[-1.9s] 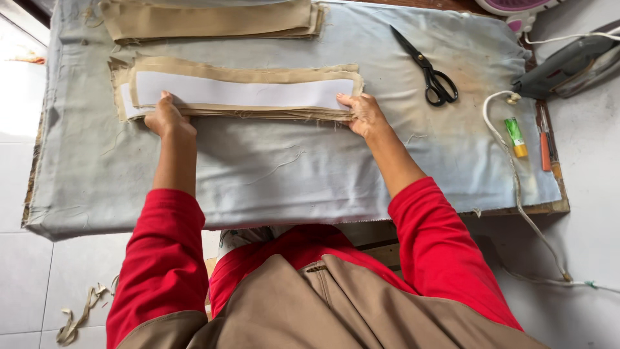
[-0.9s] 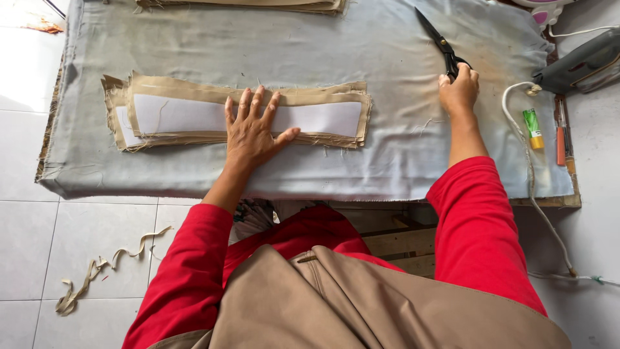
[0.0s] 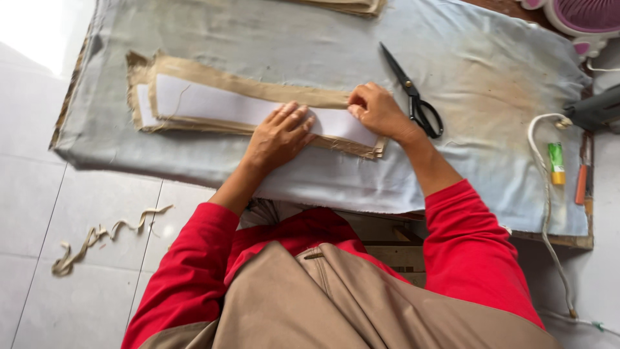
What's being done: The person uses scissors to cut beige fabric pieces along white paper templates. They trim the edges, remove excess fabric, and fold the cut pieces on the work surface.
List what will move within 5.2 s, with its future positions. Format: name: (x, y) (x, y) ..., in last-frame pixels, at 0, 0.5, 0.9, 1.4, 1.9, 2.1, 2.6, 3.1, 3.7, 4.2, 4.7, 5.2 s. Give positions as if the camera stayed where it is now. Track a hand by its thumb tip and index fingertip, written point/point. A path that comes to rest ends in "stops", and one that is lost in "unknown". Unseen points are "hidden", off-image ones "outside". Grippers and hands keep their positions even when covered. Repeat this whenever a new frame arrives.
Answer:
black scissors: (412, 92) (412, 92) (412, 92) (412, 92) (412, 92) (412, 92) (409, 93) (413, 99) (366, 159) (339, 180) stops
beige fabric strip with white template: (266, 110) (273, 116) (267, 107) (257, 109) (254, 107) (248, 123) (212, 144) (92, 56) (219, 107) (228, 113) (231, 117) (231, 123)
left hand: (316, 134)/(316, 120) (303, 152)/(313, 148) (279, 114)/(281, 124) (285, 118)/(303, 135) (204, 91)/(215, 95) (172, 125)/(181, 111) (304, 124)/(307, 129) (76, 5)/(78, 14) (309, 113)/(305, 109) (317, 105)/(323, 109) (319, 114)/(321, 110) (319, 111)/(314, 104)
right hand: (350, 109)/(350, 103) (343, 115)/(340, 110) (359, 110)/(361, 106) (333, 157)/(336, 128) (366, 152)/(342, 130) (353, 128)/(332, 117) (415, 129)/(422, 114) (420, 134)/(418, 124) (370, 196)/(362, 191) (329, 213)/(330, 217) (329, 207)/(330, 212) (332, 202)/(328, 206)

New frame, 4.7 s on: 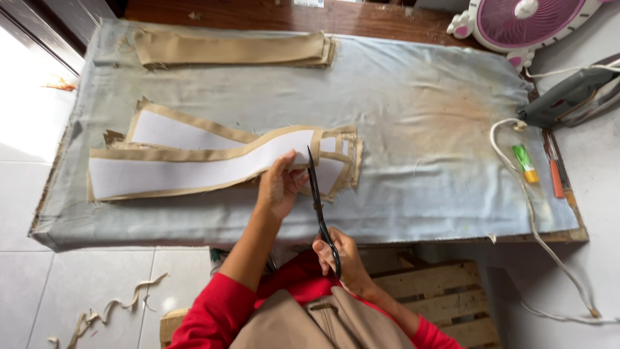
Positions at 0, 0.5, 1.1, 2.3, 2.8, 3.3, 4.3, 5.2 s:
beige fabric strip with white template: (208, 173) (209, 177) (211, 180) (215, 181) (215, 182) (215, 184) (216, 187) (223, 192)
left hand: (292, 156)/(295, 152) (292, 154)/(288, 148) (290, 154)/(287, 147) (297, 159)/(293, 151) (293, 159)/(286, 147) (297, 162)/(293, 153) (301, 173)/(301, 162) (307, 181)/(306, 169)

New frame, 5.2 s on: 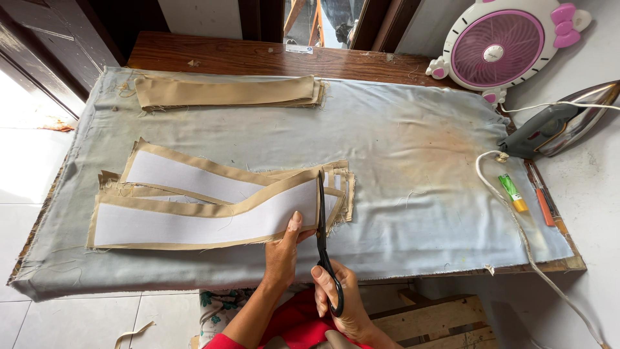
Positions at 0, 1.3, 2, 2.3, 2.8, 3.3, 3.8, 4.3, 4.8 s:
black scissors: (322, 242) (321, 260) (326, 268) (310, 248) (324, 216) (347, 269) (347, 266) stops
beige fabric strip with white template: (213, 229) (212, 200) (212, 200) (232, 186) (262, 90) (289, 147) (292, 147) (297, 151) (302, 152)
thin beige fabric trimming: hidden (290, 234) (286, 240) (286, 228) (294, 150) (312, 251) (311, 252) hidden hidden
left hand: (298, 215)/(297, 203) (258, 207)/(268, 199) (260, 214)/(270, 208) (245, 174)/(189, 135) (240, 146)/(240, 109) (297, 218)/(292, 187) (304, 220)/(297, 188) (311, 228)/(303, 195) (310, 217)/(312, 200)
right hand: (312, 269)/(323, 286) (334, 306)/(333, 305) (330, 307)/(345, 314) (322, 284)/(320, 292) (348, 263)/(343, 264) (353, 309)/(355, 312) (347, 302)/(354, 309) (345, 299)/(350, 305) (345, 300)/(356, 309)

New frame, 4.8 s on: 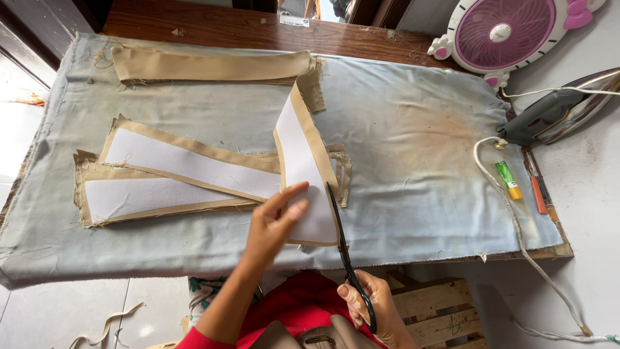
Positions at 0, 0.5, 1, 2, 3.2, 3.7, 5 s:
black scissors: (344, 251) (325, 258) (318, 256) (320, 255) (320, 255) (321, 258) (308, 261)
beige fabric strip with white template: (297, 136) (259, 156) (257, 157) (260, 157) (272, 182) (272, 180) (260, 204)
left hand: (304, 205)/(307, 187) (266, 195)/(233, 145) (283, 221)/(255, 169) (287, 219)/(260, 170) (291, 233)/(282, 185) (288, 217)/(283, 190) (256, 184)/(222, 144)
right hand: (338, 288)/(349, 297) (327, 297)/(350, 303) (326, 299)/(328, 304) (320, 294)/(335, 302) (322, 296)/(330, 303) (318, 296)/(335, 305) (308, 296)/(329, 304)

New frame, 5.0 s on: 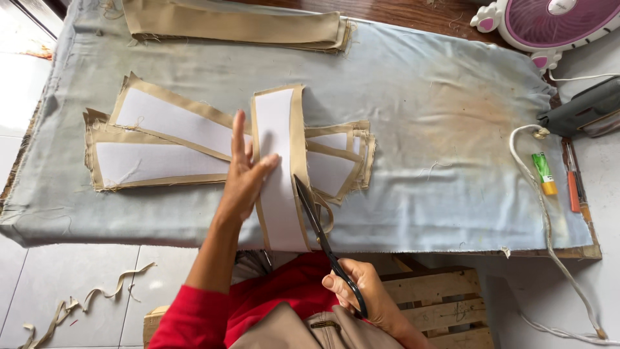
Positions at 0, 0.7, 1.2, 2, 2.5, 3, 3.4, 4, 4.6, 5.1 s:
black scissors: (325, 242) (328, 236) (328, 232) (330, 233) (332, 231) stops
beige fabric strip with white template: (279, 179) (293, 197) (299, 206) (301, 211) (305, 220) (308, 224) (307, 228) (311, 230) (312, 233) (308, 235)
left hand: (275, 158)/(241, 111) (298, 193)/(282, 159) (303, 199)/(287, 162) (296, 188)/(298, 157) (301, 204)/(289, 149) (303, 204)/(291, 148) (304, 206)/(290, 148) (308, 207)/(293, 154) (308, 214)/(297, 158) (307, 202)/(293, 161)
right hand: (322, 278)/(344, 287) (326, 276)/(337, 282) (328, 275)/(337, 283) (327, 273)/(339, 283) (327, 271)/(340, 281) (329, 276)/(337, 282) (327, 271)/(342, 282) (330, 270)/(339, 282) (332, 273)/(335, 278) (327, 269)/(340, 281)

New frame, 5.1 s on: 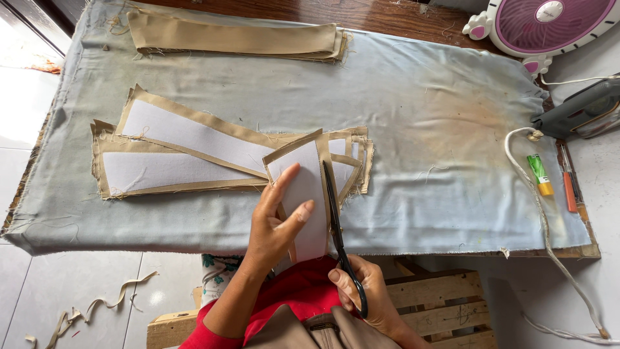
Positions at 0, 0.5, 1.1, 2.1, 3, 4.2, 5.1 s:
black scissors: (336, 231) (340, 228) (340, 227) (319, 155) (308, 128) (313, 130) (383, 59)
beige fabric strip with white template: (310, 238) (316, 237) (317, 237) (300, 185) (290, 164) (291, 168) (317, 179)
thin beige fabric trimming: hidden hidden hidden (328, 152) hidden (322, 214) (297, 94)
left hand: (309, 205)/(294, 167) (313, 218)/(299, 168) (314, 218)/(299, 168) (281, 86)/(285, 68) (277, 65)/(274, 48) (286, 89)/(285, 70) (341, 173)/(324, 133)
right hand: (330, 272)/(343, 283) (333, 270)/(339, 281) (333, 268)/(340, 281) (313, 178)/(320, 196) (299, 162)/(314, 175) (303, 164)/(316, 181) (359, 87)/(364, 107)

